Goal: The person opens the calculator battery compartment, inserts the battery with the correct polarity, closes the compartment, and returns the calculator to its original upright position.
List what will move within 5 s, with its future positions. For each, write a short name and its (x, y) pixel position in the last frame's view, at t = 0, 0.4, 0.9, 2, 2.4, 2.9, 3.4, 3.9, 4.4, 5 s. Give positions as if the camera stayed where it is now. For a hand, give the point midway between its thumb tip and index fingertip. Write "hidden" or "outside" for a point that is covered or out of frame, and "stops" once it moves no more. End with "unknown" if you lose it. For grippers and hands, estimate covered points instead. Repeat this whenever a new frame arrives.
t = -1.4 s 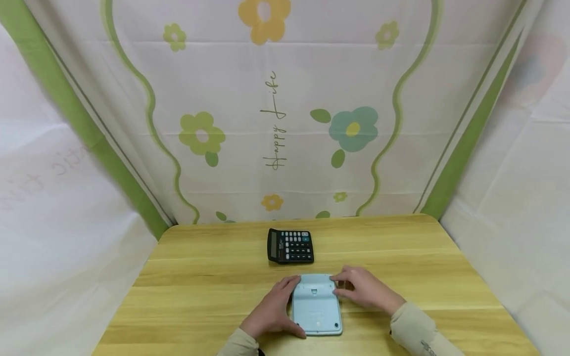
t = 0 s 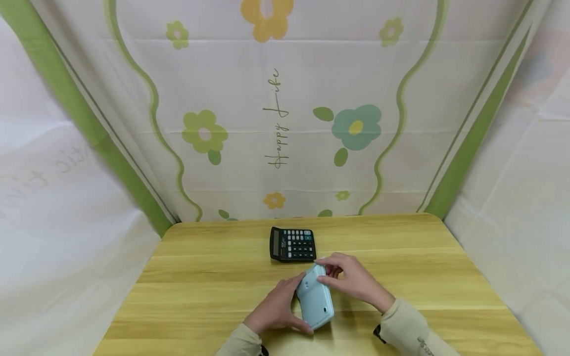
light blue calculator: (315, 297) (312, 295) (311, 294) (314, 296) (311, 299) (306, 301) (301, 304) (299, 305) stops
left hand: (310, 302) (313, 300) (302, 283) (302, 282) (296, 274) (291, 278) (287, 283) (284, 288) (282, 292) (279, 292)
right hand: (317, 274) (304, 269) (308, 264) (305, 272) (302, 282) (307, 295) (312, 309) stops

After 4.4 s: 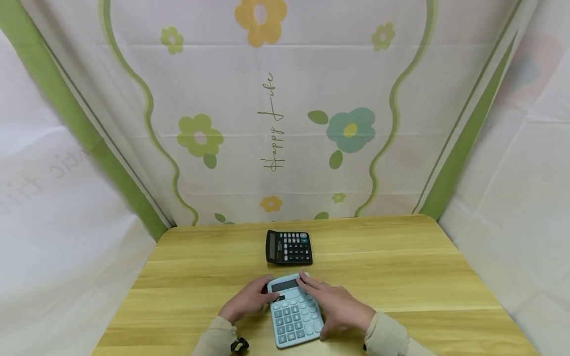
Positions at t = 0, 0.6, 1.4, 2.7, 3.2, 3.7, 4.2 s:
light blue calculator: (295, 310) (293, 310) (261, 299) (243, 271) (244, 263) (248, 255) hidden
left hand: (278, 295) (275, 295) (240, 300) (222, 284) (225, 275) (229, 265) unknown
right hand: (307, 313) (307, 311) (292, 313) (295, 280) (306, 264) (308, 260) unknown

